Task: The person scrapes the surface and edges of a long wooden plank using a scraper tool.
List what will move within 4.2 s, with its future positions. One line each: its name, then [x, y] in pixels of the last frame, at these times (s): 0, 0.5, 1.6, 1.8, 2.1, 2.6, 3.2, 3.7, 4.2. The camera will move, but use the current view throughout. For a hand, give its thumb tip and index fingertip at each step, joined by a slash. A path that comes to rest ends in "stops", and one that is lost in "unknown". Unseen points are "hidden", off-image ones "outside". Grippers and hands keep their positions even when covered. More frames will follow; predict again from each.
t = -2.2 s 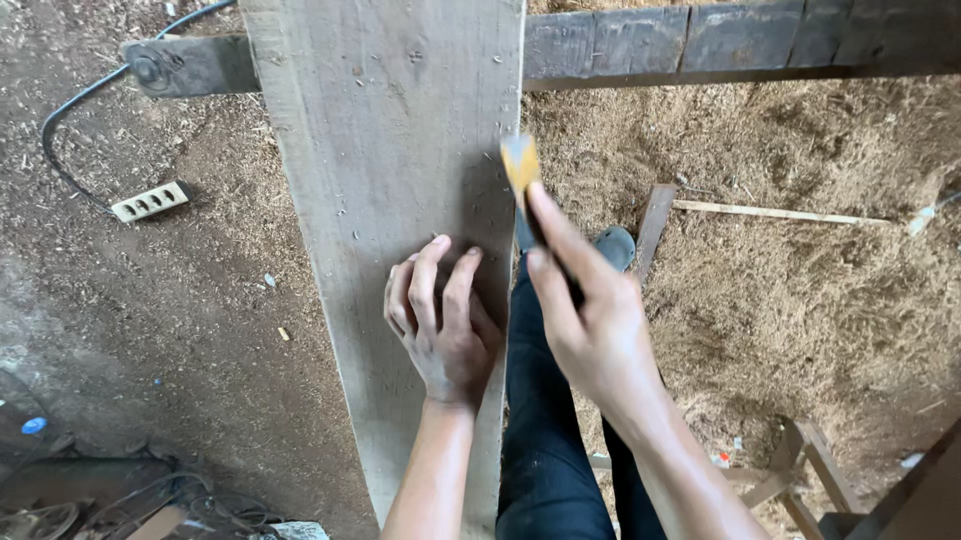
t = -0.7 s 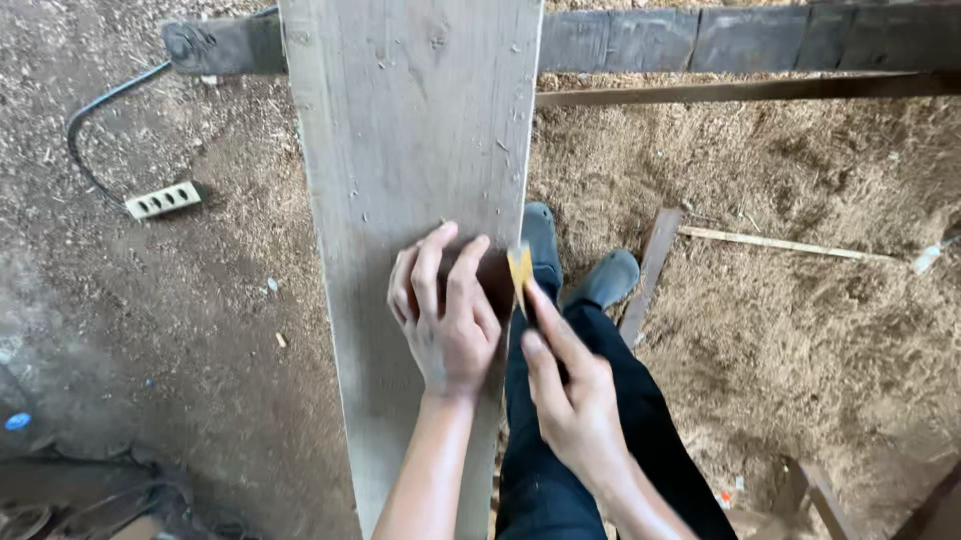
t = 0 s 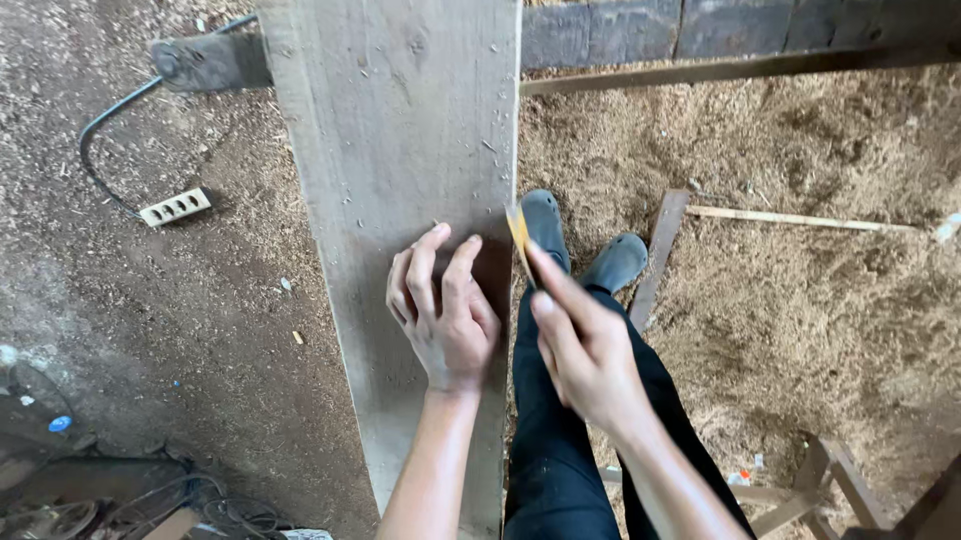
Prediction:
metal scraper with yellow-stained blade: [527, 261] [530, 265] [526, 279] [533, 272] [523, 283] [531, 265] [523, 229] [520, 191] [522, 151]
right hand: [539, 307]/[531, 251] [548, 314]/[532, 261] [540, 319]/[529, 270] [546, 320]/[536, 271] [531, 331]/[526, 278] [536, 292]/[526, 236] [524, 277]/[528, 219] [525, 249]/[531, 188] [526, 210]/[529, 144]

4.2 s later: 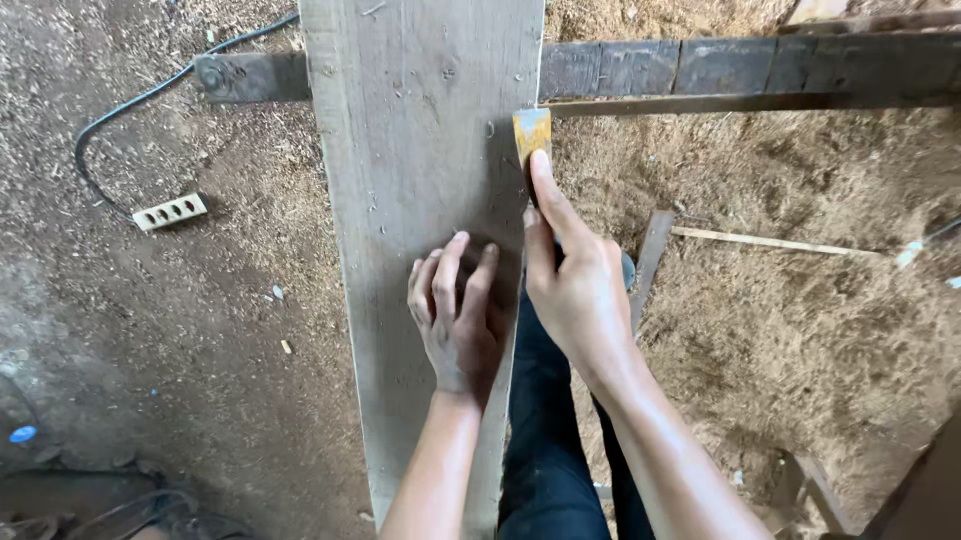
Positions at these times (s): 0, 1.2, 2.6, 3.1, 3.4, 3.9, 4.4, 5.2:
metal scraper with yellow-stained blade: [535, 170] [541, 274] [550, 284] [538, 262] [536, 298] [533, 311] [535, 295] [537, 279]
left hand: [487, 283]/[491, 253] [487, 281]/[499, 251] [503, 280]/[508, 250] [514, 288]/[504, 239] [505, 287]/[503, 238] [507, 275]/[502, 230] [505, 268]/[502, 226] [495, 275]/[496, 230]
right hand: [536, 222]/[541, 164] [540, 317]/[549, 264] [544, 317]/[554, 264] [540, 316]/[551, 263] [536, 349]/[545, 303] [535, 323]/[545, 275] stops

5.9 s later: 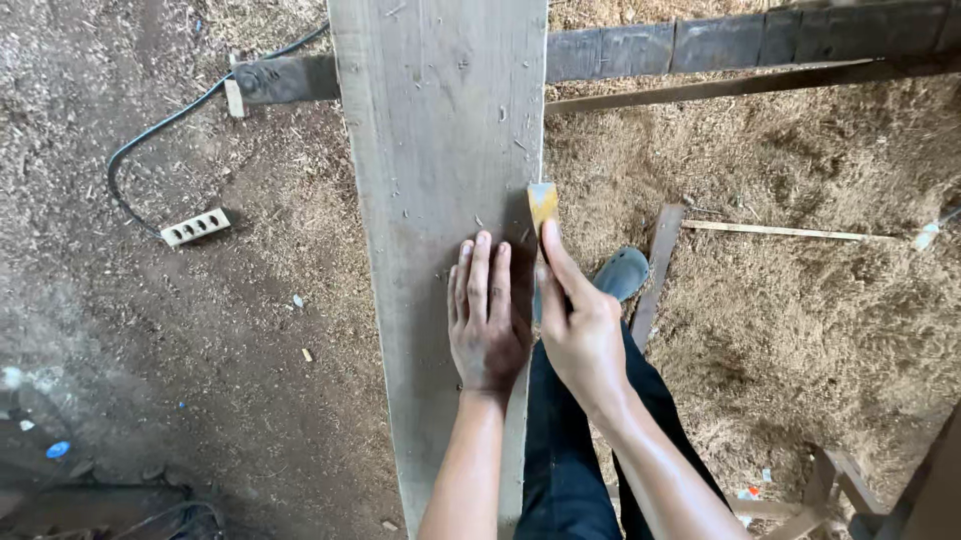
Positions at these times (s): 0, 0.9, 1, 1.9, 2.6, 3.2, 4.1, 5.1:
metal scraper with yellow-stained blade: [544, 233] [547, 191] [553, 176] [553, 208] [547, 233] [546, 279] [553, 214] [547, 266]
left hand: [513, 286]/[501, 245] [515, 294]/[505, 258] [519, 288]/[507, 251] [510, 296]/[504, 255] [512, 293]/[503, 251] [512, 282]/[503, 240] [511, 282]/[506, 236] [506, 271]/[505, 226]
right hand: [548, 300]/[554, 253] [556, 251]/[558, 198] [559, 256]/[568, 208] [557, 273]/[559, 223] [557, 279]/[560, 234] [548, 286]/[548, 233] [554, 273]/[561, 223] [549, 331]/[556, 284]

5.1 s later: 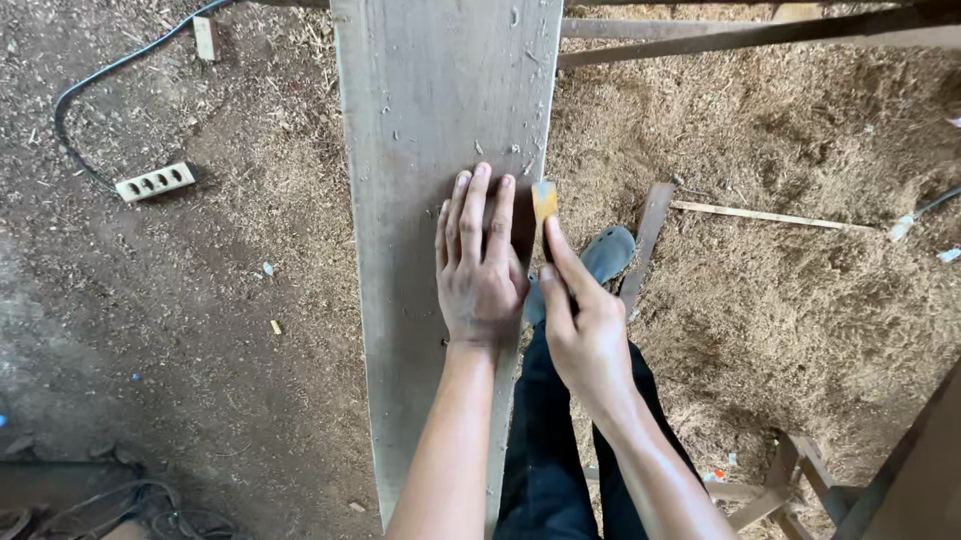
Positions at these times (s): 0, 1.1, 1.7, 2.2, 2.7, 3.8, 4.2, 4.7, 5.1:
metal scraper with yellow-stained blade: [547, 229] [544, 282] [545, 267] [540, 287] [550, 256] [541, 273] [546, 248] [557, 216] [545, 253]
left hand: [503, 234]/[503, 184] [517, 269]/[513, 243] [507, 259]/[506, 242] [496, 250]/[504, 232] [498, 246]/[504, 231] [495, 243]/[503, 226] [496, 259]/[502, 240] stops
right hand: [547, 298]/[555, 250] [552, 337]/[558, 292] [547, 331]/[557, 281] [536, 316]/[541, 270] [547, 304]/[556, 254] [543, 291]/[543, 244] [549, 297]/[556, 247] [562, 270]/[566, 215] [548, 291]/[553, 239]

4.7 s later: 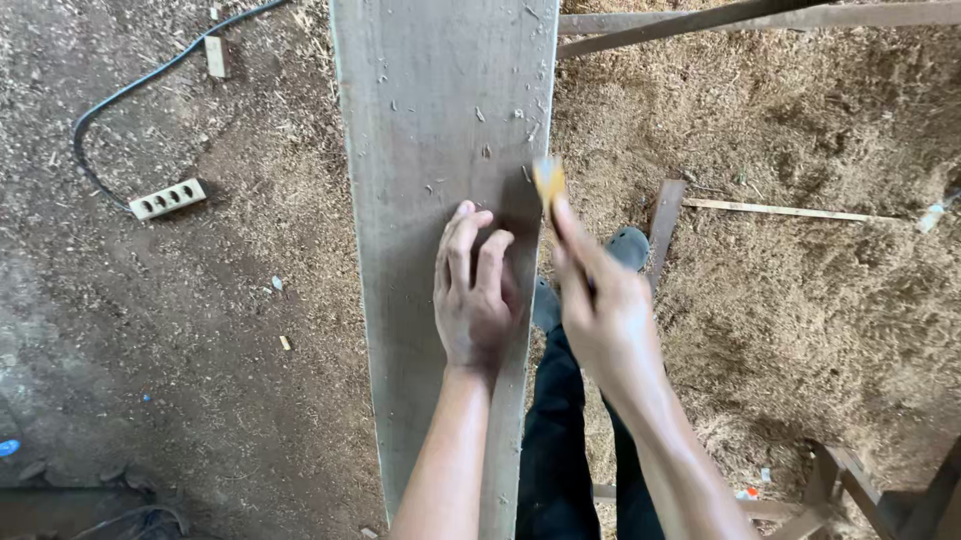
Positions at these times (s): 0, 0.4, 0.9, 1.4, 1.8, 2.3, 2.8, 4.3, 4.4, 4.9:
metal scraper with yellow-stained blade: [554, 208] [544, 246] [548, 150] [548, 184] [551, 165] [554, 146] [541, 228] [540, 240] [546, 296] [542, 217]
left hand: [494, 250]/[502, 235] [492, 254]/[501, 235] [488, 263]/[501, 243] [491, 258]/[502, 240] [493, 260]/[502, 242] [494, 268]/[504, 244] [508, 248]/[505, 225] [507, 289]/[504, 253] stops
right hand: [561, 261]/[563, 208] [549, 284]/[551, 233] [554, 204]/[558, 145] [558, 237]/[561, 181] [551, 163]/[556, 104] [559, 193]/[561, 140] [549, 273]/[549, 220] [540, 277]/[549, 285] [540, 302]/[546, 308] [545, 278]/[554, 298]

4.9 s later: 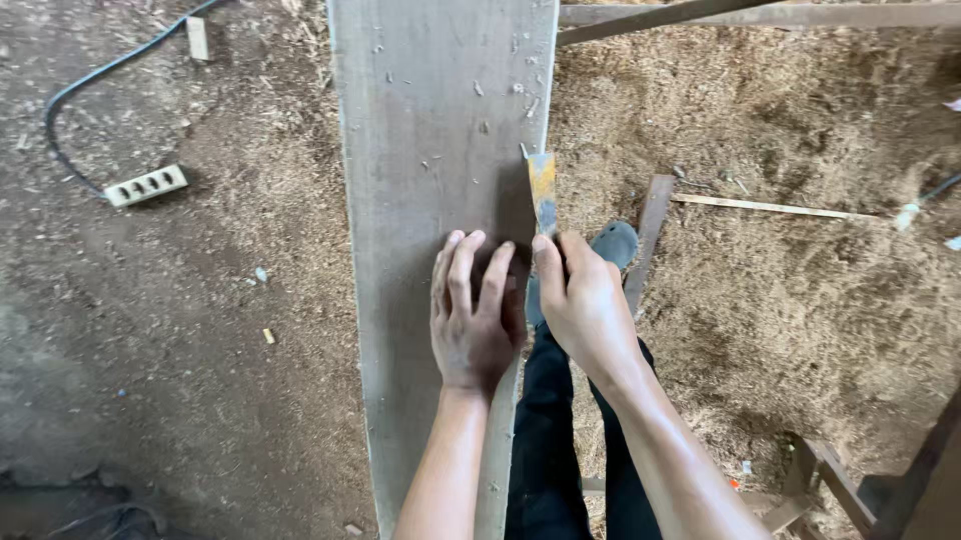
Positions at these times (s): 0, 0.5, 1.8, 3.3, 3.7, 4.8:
metal scraper with yellow-stained blade: [545, 208] [544, 290] [569, 222] [550, 290] [595, 272] [599, 193]
left hand: [508, 276]/[505, 244] [503, 272]/[502, 244] [503, 271]/[508, 243] [501, 255]/[502, 237] [510, 266]/[509, 241] [526, 262]/[535, 239]
right hand: [548, 269]/[555, 289] [542, 298]/[545, 291] [572, 256]/[586, 278] [550, 323]/[554, 337] [621, 304]/[631, 297] [628, 224]/[650, 224]

